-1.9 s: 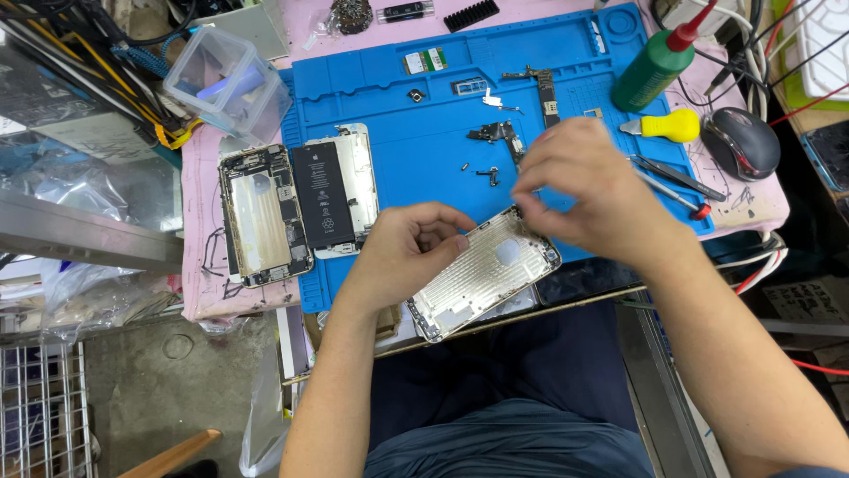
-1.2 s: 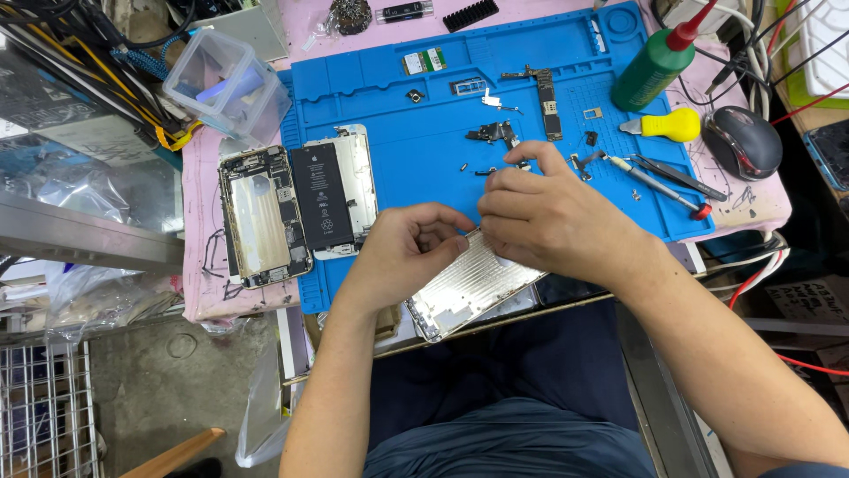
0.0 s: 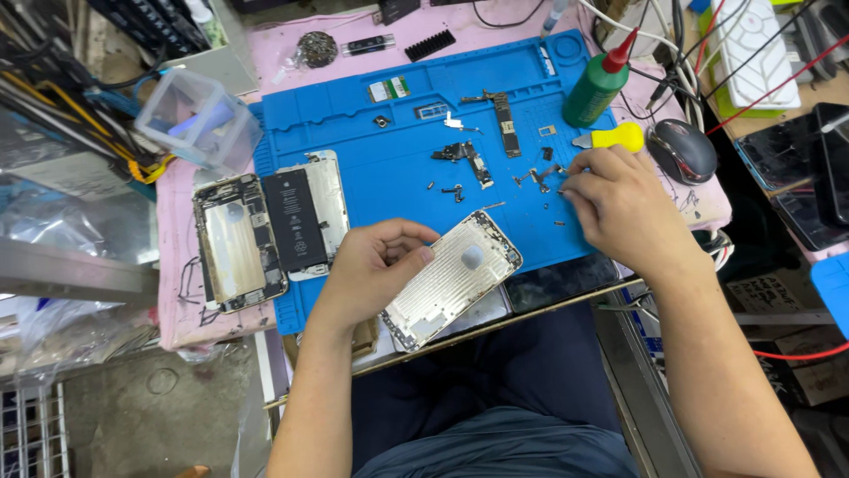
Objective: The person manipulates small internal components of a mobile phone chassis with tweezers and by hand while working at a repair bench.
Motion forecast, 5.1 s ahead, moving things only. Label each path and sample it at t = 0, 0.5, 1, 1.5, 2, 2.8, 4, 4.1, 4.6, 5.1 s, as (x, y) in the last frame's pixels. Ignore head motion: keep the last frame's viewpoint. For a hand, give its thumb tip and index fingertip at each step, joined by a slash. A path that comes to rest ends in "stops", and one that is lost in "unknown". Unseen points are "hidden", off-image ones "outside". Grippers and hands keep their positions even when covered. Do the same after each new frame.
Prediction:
empty silver phone chassis: (451, 280) (451, 251) (483, 234) (481, 251) (466, 257) (480, 300) (490, 318) (491, 319) (483, 318) (476, 310)
left hand: (431, 256)/(438, 242) (417, 242)/(402, 199) (418, 271)/(428, 253) (430, 271)/(433, 268) (451, 300)/(437, 272) (442, 269)/(424, 243) (411, 283)/(409, 250) (428, 289)/(423, 255) (455, 290)/(455, 275) (457, 271)/(429, 223)
right hand: (567, 199)/(569, 191) (491, 290)/(469, 274) (505, 273)/(488, 262) (486, 309)/(477, 285) (507, 277)/(499, 239) (500, 317)/(499, 293) (522, 332)/(517, 303) (521, 336)/(518, 306) (508, 338)/(510, 310) (489, 334)/(485, 321)

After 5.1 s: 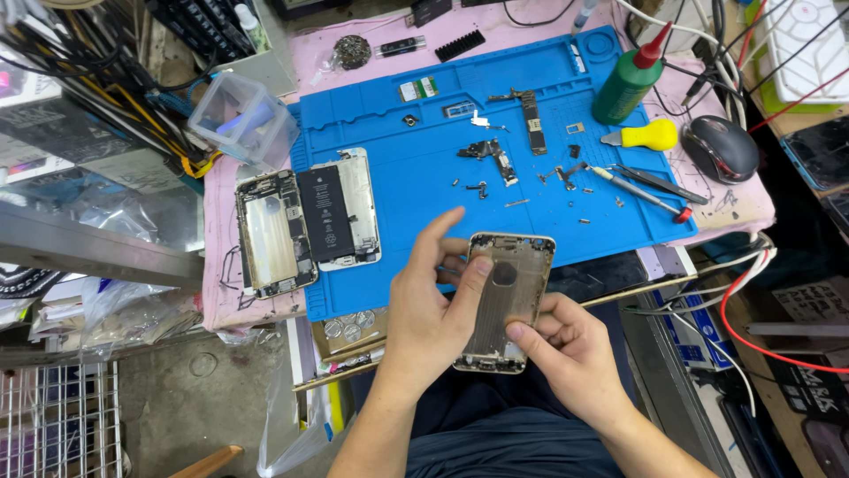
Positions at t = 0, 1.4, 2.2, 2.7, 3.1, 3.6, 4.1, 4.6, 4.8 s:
empty silver phone chassis: (504, 303) (496, 248) (491, 235) (493, 229) (501, 239) (490, 241) (492, 243) (498, 249) (500, 249)
tiny metal side button: (584, 220) (584, 220) (584, 220) (584, 220) (584, 220) (584, 220) (584, 220) (593, 210) (542, 209)
left hand: (487, 262)/(460, 214) (447, 309)/(439, 260) (444, 278)/(430, 253) (439, 257)/(428, 242) (458, 291)/(446, 263) (476, 289)/(482, 254) (469, 289)/(456, 222) (476, 295)/(456, 240) (474, 293)/(455, 242)
right hand: (516, 328)/(512, 316) (537, 296)/(537, 265) (546, 256)/(538, 223) (555, 239)/(547, 215) (554, 271)/(543, 259) (552, 274)/(539, 263) (606, 225)/(609, 215) (593, 213)/(600, 211) (551, 217)/(552, 209)

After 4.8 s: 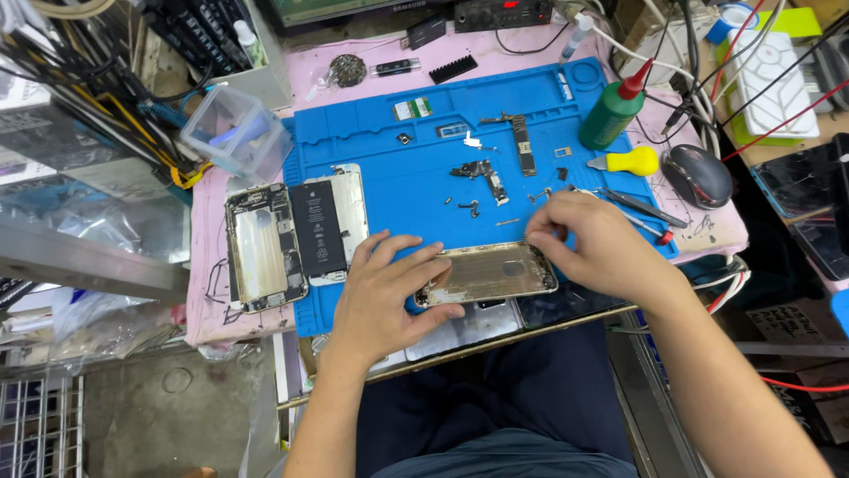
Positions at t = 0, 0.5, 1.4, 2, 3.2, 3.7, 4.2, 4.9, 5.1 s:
tiny metal side button: (528, 236) (497, 243) hidden hidden hidden hidden hidden hidden hidden
right hand: (536, 244)/(537, 236) (505, 248)/(508, 245) (499, 247)/(504, 248) (499, 246)/(501, 244) (502, 245)/(509, 245) (506, 248)/(505, 246) (503, 245)/(513, 241) (590, 214)/(584, 207) (579, 216)/(584, 212)

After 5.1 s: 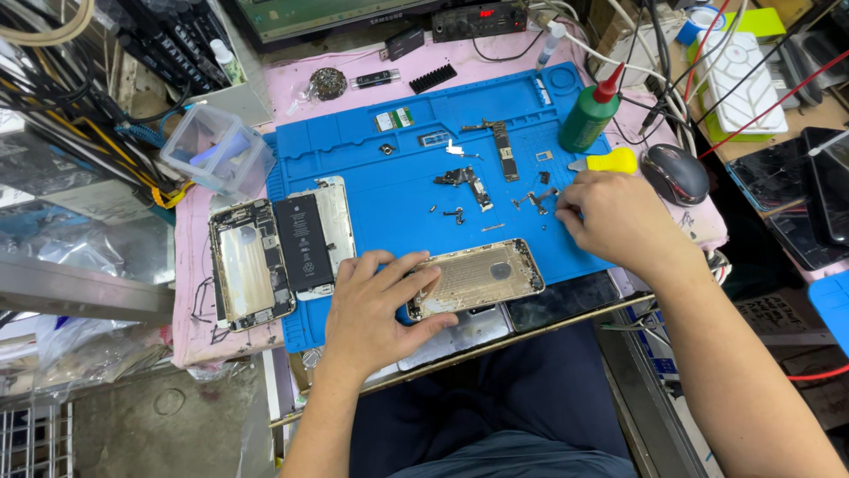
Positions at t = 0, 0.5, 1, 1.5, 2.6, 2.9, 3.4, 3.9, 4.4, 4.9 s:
tiny metal side button: (557, 214) (501, 238) (494, 245) hidden hidden hidden hidden hidden hidden hidden
right hand: (565, 218)/(569, 213) (506, 243)/(508, 236) (505, 250)/(503, 246) (501, 246)/(500, 240) (505, 259)/(515, 251) (503, 255)/(508, 252) (502, 244)/(507, 241) (501, 258)/(501, 254) (504, 238)/(494, 232) (605, 202)/(602, 189)

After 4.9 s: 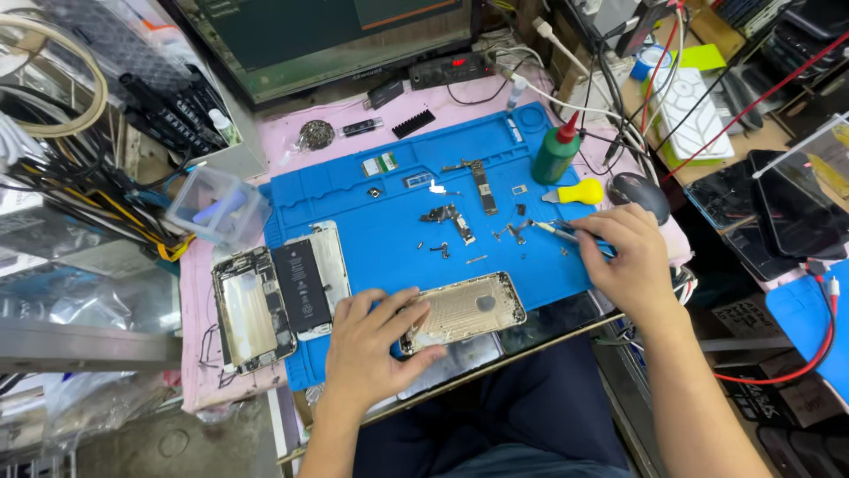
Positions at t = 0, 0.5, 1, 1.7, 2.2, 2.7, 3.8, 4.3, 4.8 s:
right hand: (581, 236)/(577, 225) (549, 293)/(545, 280) (552, 286)/(548, 274) (546, 272)/(542, 258) (485, 264)/(482, 256) (487, 264)/(489, 262) (524, 251)/(517, 236) (559, 237)/(555, 226) (507, 246)/(497, 237)

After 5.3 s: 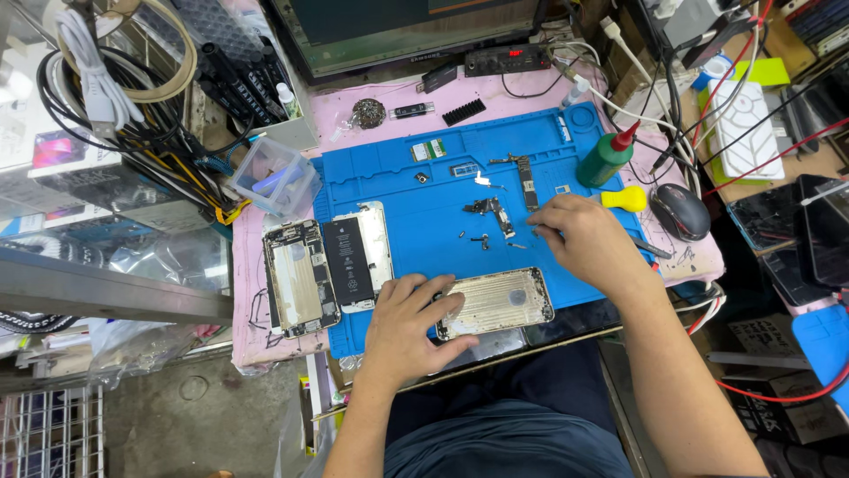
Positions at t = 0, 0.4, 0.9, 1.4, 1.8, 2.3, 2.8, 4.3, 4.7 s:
small black metal bracket: (480, 240) (480, 240) (480, 241) (530, 279) (525, 276) (523, 275) (522, 276) (524, 273) hidden
left hand: (477, 341)/(457, 300) (477, 341)/(457, 300) (477, 341)/(455, 301) (476, 341)/(455, 301) (475, 342)/(455, 300) (476, 341)/(454, 300) (475, 342)/(453, 301) (516, 271)/(511, 268) (514, 271)/(509, 270)
right hand: (539, 232)/(529, 222) (522, 226)/(510, 220) (488, 238)/(490, 236) (536, 280)/(533, 275) (533, 273)/(531, 270) (530, 284)/(536, 276) (546, 270)/(547, 265) (532, 280)/(532, 261) (530, 272)/(533, 262)

